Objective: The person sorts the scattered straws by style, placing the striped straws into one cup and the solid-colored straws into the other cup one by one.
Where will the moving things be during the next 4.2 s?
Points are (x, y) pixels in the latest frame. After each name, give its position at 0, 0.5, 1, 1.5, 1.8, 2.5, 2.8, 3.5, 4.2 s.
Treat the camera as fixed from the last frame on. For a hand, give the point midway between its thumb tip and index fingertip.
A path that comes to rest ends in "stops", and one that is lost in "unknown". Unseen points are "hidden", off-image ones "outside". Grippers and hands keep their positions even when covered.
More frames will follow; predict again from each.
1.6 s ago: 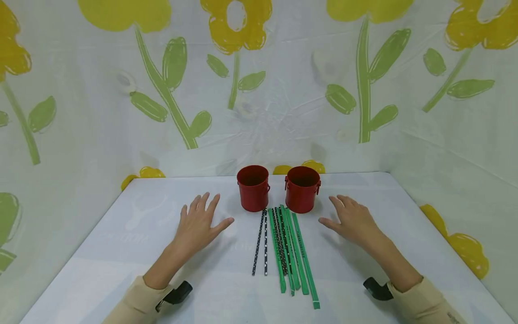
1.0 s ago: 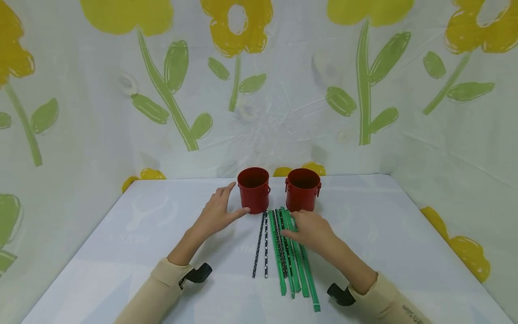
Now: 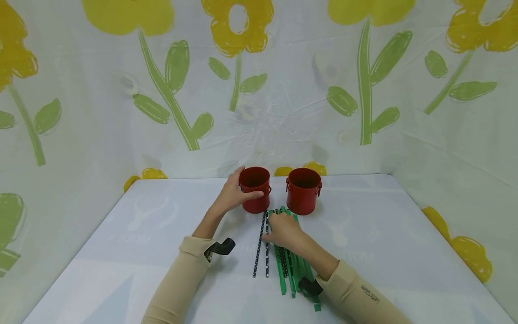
black straw with white spots: (267, 245) (267, 244) (268, 244) (269, 246) (271, 240) (274, 221) (273, 215) (276, 176) (275, 158)
right hand: (264, 237) (263, 239) (262, 237) (261, 238) (264, 228) (269, 215) (269, 205) (274, 171) (273, 156)

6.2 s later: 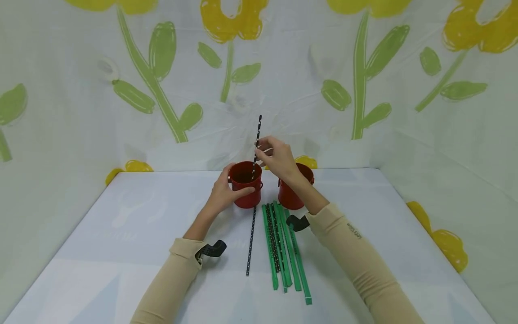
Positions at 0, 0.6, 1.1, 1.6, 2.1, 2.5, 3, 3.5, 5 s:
black straw with white spots: (257, 149) (252, 158) (246, 168) stops
right hand: (254, 147) (250, 154) (251, 155) (257, 169) (255, 201) (252, 217) (251, 230) stops

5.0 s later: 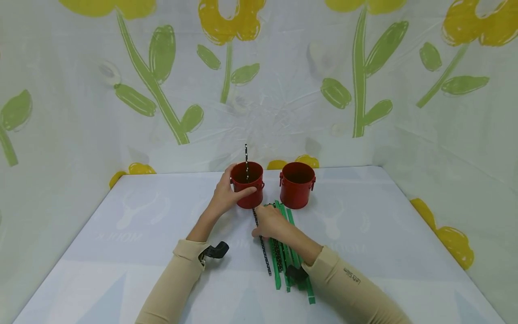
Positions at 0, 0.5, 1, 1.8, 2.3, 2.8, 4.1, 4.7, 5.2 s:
black finely patterned straw: (261, 241) (262, 241) (262, 242) (268, 226) (265, 202) (262, 191) (263, 145) (259, 158) (251, 167)
right hand: (252, 230) (252, 227) (253, 230) (262, 217) (259, 197) (256, 185) (260, 137) (256, 150) (255, 153)

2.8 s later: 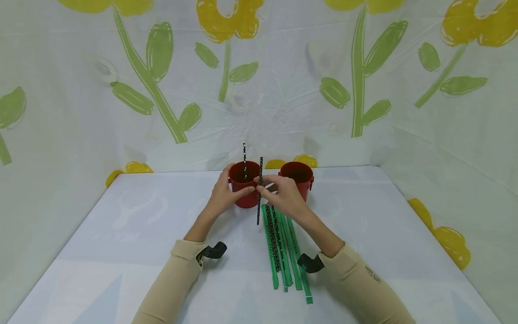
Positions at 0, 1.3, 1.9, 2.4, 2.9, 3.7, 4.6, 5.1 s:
black finely patterned straw: (260, 191) (261, 144) (257, 157) (249, 167) stops
right hand: (255, 185) (258, 136) (254, 150) (253, 153) (257, 162) (263, 194) (265, 225) (264, 225)

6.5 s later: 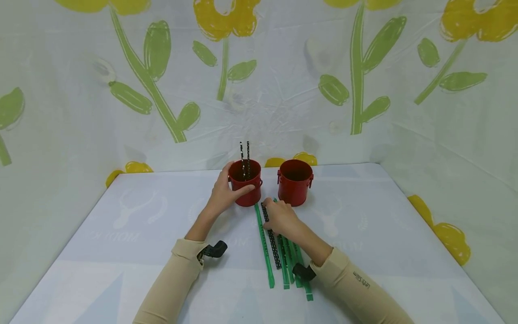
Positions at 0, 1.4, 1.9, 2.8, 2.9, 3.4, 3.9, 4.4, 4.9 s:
black finely patterned straw: (273, 236) (274, 236) (273, 230) (271, 215) (271, 213) (268, 201) (267, 188) (262, 155) (257, 147)
right hand: (260, 218) (264, 221) (264, 214) (265, 199) (265, 197) (263, 190) (265, 180) (262, 149) (257, 140)

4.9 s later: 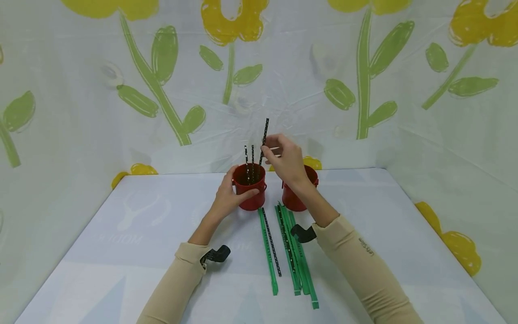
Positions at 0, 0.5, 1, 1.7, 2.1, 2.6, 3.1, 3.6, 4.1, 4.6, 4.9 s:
black finely patterned straw: (262, 150) (260, 160) (252, 169) stops
right hand: (262, 144) (258, 155) (260, 159) (263, 195) (264, 210) (264, 225) (265, 229) stops

